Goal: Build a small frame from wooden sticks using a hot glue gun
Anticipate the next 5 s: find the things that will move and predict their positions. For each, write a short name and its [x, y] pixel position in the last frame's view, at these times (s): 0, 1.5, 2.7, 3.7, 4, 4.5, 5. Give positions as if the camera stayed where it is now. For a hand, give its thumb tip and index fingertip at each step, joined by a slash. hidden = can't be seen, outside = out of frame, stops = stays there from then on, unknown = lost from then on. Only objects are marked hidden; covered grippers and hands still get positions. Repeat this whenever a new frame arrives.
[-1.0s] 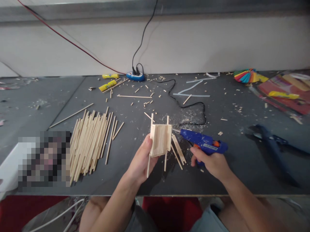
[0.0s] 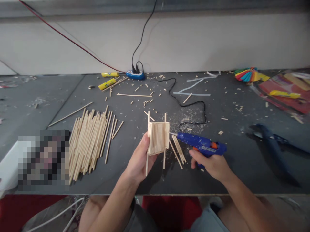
wooden stick frame: [158, 138] [153, 136] [143, 130] [145, 131] [146, 131] [148, 132] [150, 132]
blue hot glue gun: [201, 144] [198, 148] [199, 143] [201, 127] stops
left hand: [146, 135]/[159, 132] [141, 131]/[155, 128] [130, 127]/[146, 123] [132, 126]/[147, 123] [133, 126]/[149, 123] [136, 126]/[150, 124] [139, 127]/[152, 125]
right hand: [190, 151]/[195, 166] [188, 156]/[195, 169] [190, 152]/[196, 161] [179, 164]/[170, 141] [179, 161]/[169, 137] [181, 161]/[170, 141] [181, 158]/[173, 144]

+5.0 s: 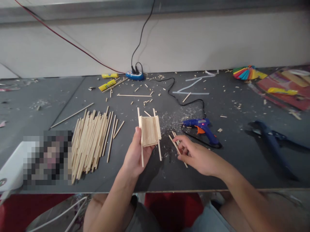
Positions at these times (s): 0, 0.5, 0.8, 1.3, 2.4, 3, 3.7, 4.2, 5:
wooden stick frame: [150, 131] [156, 135] [165, 141] [173, 146] [172, 145] [176, 152] [177, 154] stops
short wooden stick: [178, 142] [184, 148] [186, 141] [184, 142] [180, 141] [186, 152] [188, 155] stops
left hand: [139, 126]/[152, 124] [147, 133]/[155, 129] [160, 141]/[164, 132] [169, 148]/[172, 137] [168, 146]/[171, 137] [170, 148]/[177, 141] [171, 150]/[178, 142] stops
right hand: [181, 156]/[173, 143] [183, 153]/[177, 148] [187, 146]/[182, 138] [186, 149]/[183, 138] [184, 155]/[181, 139] [192, 178]/[189, 132] [193, 179]/[189, 133] [192, 177]/[187, 134] [191, 178]/[187, 135]

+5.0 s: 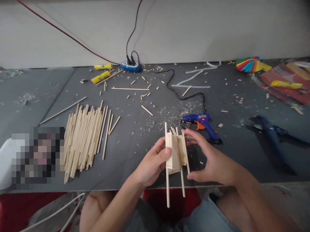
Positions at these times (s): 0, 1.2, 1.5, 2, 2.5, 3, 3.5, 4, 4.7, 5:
wooden stick frame: [175, 152] [175, 151] [175, 151] [176, 153] [176, 153] [176, 152] [168, 144] [171, 145] [168, 138] [166, 138]
short wooden stick: [186, 153] [187, 151] [187, 151] [188, 152] [187, 152] [186, 151] [178, 138] [179, 138] [176, 137] [173, 139]
left hand: [170, 149]/[177, 140] [171, 149]/[177, 138] [171, 151]/[177, 138] [173, 153]/[178, 140] [174, 153]/[177, 140] [174, 152]/[177, 140] [164, 144]/[169, 132] [177, 168]/[172, 132] [163, 138]/[167, 131] [163, 138]/[166, 132]
right hand: [190, 175]/[186, 131] [190, 173]/[186, 130] [190, 173]/[186, 130] [191, 174]/[186, 130] [190, 172]/[185, 131] [189, 171]/[185, 131] [185, 161]/[180, 135] [185, 149]/[184, 146] [186, 150]/[188, 150] [182, 156]/[181, 155]

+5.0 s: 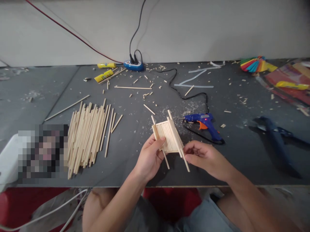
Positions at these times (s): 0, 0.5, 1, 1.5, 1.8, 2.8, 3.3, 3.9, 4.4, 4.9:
wooden stick frame: [168, 137] [169, 138] [169, 139] [169, 143] [172, 135] [171, 130] [174, 134] [194, 158] [188, 144] [184, 142]
blue hot glue gun: [202, 120] [202, 120] [202, 120] [202, 120] [202, 120] [203, 121] [221, 116] [219, 116] [223, 114] [221, 117]
short wooden stick: [175, 139] [177, 140] [171, 142] [166, 147] [172, 138] hidden hidden hidden hidden hidden
left hand: [165, 137]/[168, 131] [167, 138]/[170, 132] [170, 139]/[173, 132] [174, 143]/[175, 133] [172, 139]/[176, 135] [167, 136]/[168, 132] [169, 138]/[171, 136] [186, 158]/[188, 154] [161, 133]/[182, 139] [179, 147]/[185, 141]
right hand: [184, 156]/[183, 154] [182, 161]/[182, 161] [181, 168]/[182, 166] [180, 176]/[182, 171] [184, 163]/[185, 161] [207, 131]/[208, 125] [214, 133]/[211, 128] [205, 131]/[206, 134] [209, 133]/[212, 130] [203, 134]/[208, 134]

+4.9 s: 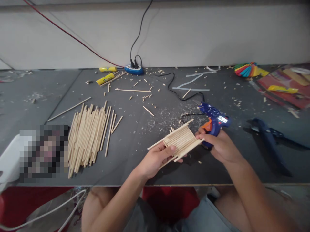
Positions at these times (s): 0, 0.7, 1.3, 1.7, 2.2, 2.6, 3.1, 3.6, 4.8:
wooden stick frame: [181, 142] [171, 131] [170, 131] [169, 131] [168, 130] [167, 131] [168, 131] stops
blue hot glue gun: [215, 117] [216, 122] [214, 128] [211, 132] [210, 132] [208, 132] [209, 132] [209, 134] [206, 136]
left hand: [176, 146]/[182, 141] [166, 136]/[168, 135] stops
right hand: [199, 135]/[204, 134] [205, 135]/[204, 130] [202, 137]/[204, 136] [196, 139]/[200, 143] [195, 139]/[198, 142] [195, 139]/[196, 138] [194, 137]/[199, 143] [194, 138]/[201, 149] [192, 141]/[200, 155]

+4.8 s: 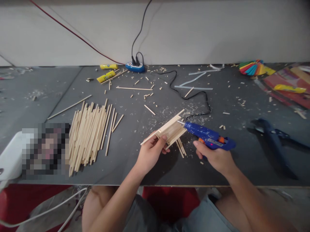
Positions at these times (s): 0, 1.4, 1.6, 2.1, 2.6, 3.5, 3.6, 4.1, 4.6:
wooden stick frame: [171, 131] [169, 130] [169, 130] [166, 130] [163, 124] [163, 124] [163, 124] [163, 124] [162, 127]
blue hot glue gun: [210, 137] [204, 141] [204, 141] [205, 140] [190, 139] [183, 141] [183, 141] [185, 141] [187, 140]
left hand: [167, 136]/[168, 137] [166, 135]/[167, 136] [166, 135]/[167, 136] [166, 135]/[166, 134] [157, 135]/[157, 137] [186, 164]/[186, 155] [187, 164]/[186, 156] [155, 135]/[157, 131] [145, 129]/[150, 124]
right hand: [194, 142]/[202, 155] [190, 149]/[191, 148] [191, 149]/[190, 144] [190, 146]/[193, 141] [182, 148]/[186, 138] [181, 156]/[183, 141] [181, 155]/[184, 141] [182, 151]/[184, 139] [182, 148]/[184, 141]

